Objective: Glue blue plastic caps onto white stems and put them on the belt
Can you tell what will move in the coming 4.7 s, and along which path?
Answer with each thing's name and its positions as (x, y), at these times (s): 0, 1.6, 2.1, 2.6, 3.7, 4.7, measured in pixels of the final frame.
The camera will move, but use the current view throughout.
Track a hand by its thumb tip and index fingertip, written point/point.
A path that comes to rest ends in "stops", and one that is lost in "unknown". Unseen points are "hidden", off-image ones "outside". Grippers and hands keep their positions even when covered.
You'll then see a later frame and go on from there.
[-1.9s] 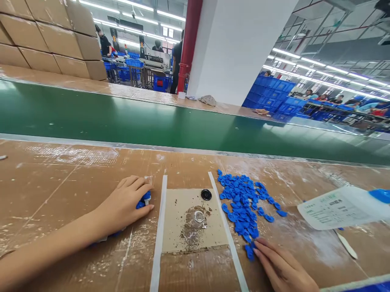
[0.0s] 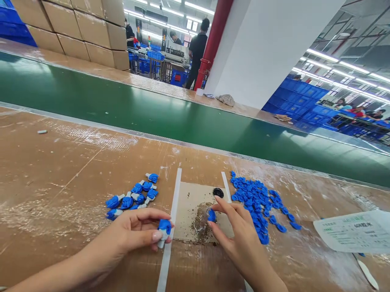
blue and white stem piece: (164, 230) (74, 200) (76, 186) stops
blue and white stem piece: (141, 207) (141, 207) (136, 213) (161, 250) (184, 260) hidden
blue plastic cap: hidden hidden hidden (225, 224) (193, 257) hidden
left hand: (168, 232)/(170, 220) (76, 200)/(87, 189) (136, 215)/(136, 209) (160, 258)/(163, 243) (184, 256)/(181, 237) unknown

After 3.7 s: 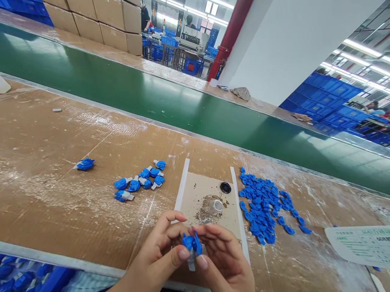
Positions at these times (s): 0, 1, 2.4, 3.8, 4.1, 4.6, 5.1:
blue and white stem piece: (190, 247) hidden (86, 179) stops
blue and white stem piece: (124, 196) (124, 196) (133, 204) hidden (92, 182) (64, 178) (64, 178)
blue plastic cap: (243, 206) (243, 204) (219, 208) hidden hidden hidden hidden
blue plastic cap: hidden hidden hidden hidden (259, 235) (246, 219) (240, 250)
right hand: (204, 257)/(209, 230) (243, 206)/(234, 200) (222, 217)/(225, 210) (250, 225)/(249, 217) (252, 232)/(252, 227) (246, 225)/(252, 216) (249, 254)/(251, 242)

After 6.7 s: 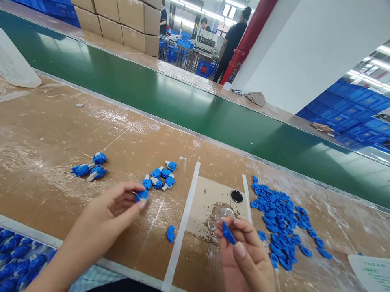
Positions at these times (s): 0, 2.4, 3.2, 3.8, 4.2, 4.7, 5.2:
blue and white stem piece: (147, 183) (147, 183) (137, 187) (193, 240) (209, 247) (197, 241) (125, 190)
blue plastic cap: (171, 234) (176, 261) (209, 234) (230, 217) (227, 250) hidden hidden
left hand: (146, 202)/(144, 193) (132, 203)/(148, 192) (136, 189)/(143, 187) (191, 243)/(194, 222) (208, 250)/(206, 219) (208, 252)/(203, 224) (130, 191)/(130, 181)
right hand: (240, 240)/(235, 225) (186, 275)/(176, 267) (187, 266)/(179, 265) (232, 224)/(232, 206) (233, 266)/(236, 232) (204, 264)/(208, 242) (261, 233)/(258, 229)

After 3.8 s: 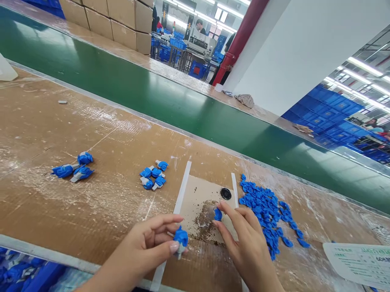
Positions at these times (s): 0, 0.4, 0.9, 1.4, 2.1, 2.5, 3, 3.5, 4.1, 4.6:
blue and white stem piece: (181, 239) (196, 244) (185, 240) (111, 191) (110, 179) stops
blue and white stem piece: (146, 183) (146, 183) (146, 183) (146, 183) (146, 183) (146, 183) (147, 190) (165, 230) (171, 238) (196, 251)
blue plastic cap: (218, 214) (213, 246) hidden hidden hidden hidden hidden hidden hidden hidden
blue plastic cap: (247, 230) (247, 230) (247, 230) (247, 230) (247, 230) (245, 223) (248, 226) (237, 222) (217, 215) (212, 251)
left hand: (179, 242)/(183, 221) (195, 248)/(194, 217) (196, 250)/(192, 222) (116, 193)/(117, 182) (149, 191)/(153, 182) (150, 191)/(151, 182) (151, 197)/(153, 187) (164, 224)/(174, 216) (174, 234)/(179, 224) (202, 257)/(204, 239)
right hand: (220, 221)/(220, 203) (219, 261)/(222, 228) (192, 262)/(195, 240) (248, 228)/(245, 225) (260, 235)/(256, 230) (244, 228)/(241, 220) (253, 222)/(249, 220) (247, 234)/(238, 223) (221, 220)/(219, 203) (217, 266)/(227, 230)

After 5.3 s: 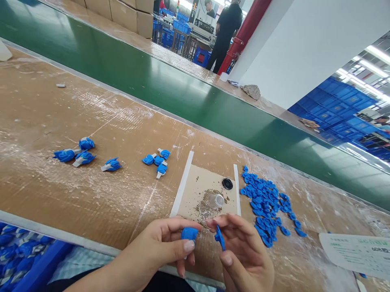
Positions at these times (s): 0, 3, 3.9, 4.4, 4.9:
blue and white stem piece: (190, 234) hidden (109, 174) stops
blue and white stem piece: (161, 170) (161, 170) (193, 225) (191, 224) (171, 208)
blue plastic cap: hidden hidden (217, 228) (200, 226) hidden
left hand: (200, 240)/(205, 226) (149, 177)/(150, 171) (195, 225)/(194, 201) (195, 227)/(195, 204) (178, 211)/(172, 198)

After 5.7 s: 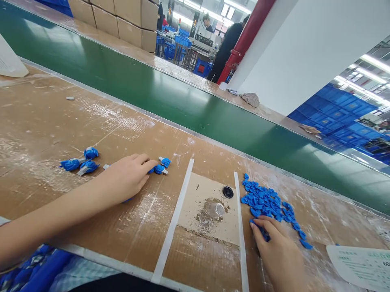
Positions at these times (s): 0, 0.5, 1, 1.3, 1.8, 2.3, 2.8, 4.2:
blue and white stem piece: (151, 170) (147, 180) (168, 208) (189, 236) (202, 245) (188, 238) (147, 207) hidden
blue and white stem piece: (144, 207) (125, 200) (125, 200) (125, 200) (125, 200) (125, 200) (125, 200) hidden
blue plastic cap: (253, 221) (258, 224) (220, 210) (227, 230) (214, 241) hidden hidden hidden
left hand: (146, 172)/(154, 168) (145, 183)/(151, 180) unknown
right hand: (254, 220)/(251, 223) (252, 220)/(250, 222) (222, 216)/(221, 210) (231, 236)/(234, 224) (217, 250)/(223, 234) (203, 253)/(212, 230) (246, 213)/(240, 208) (247, 231)/(244, 218)

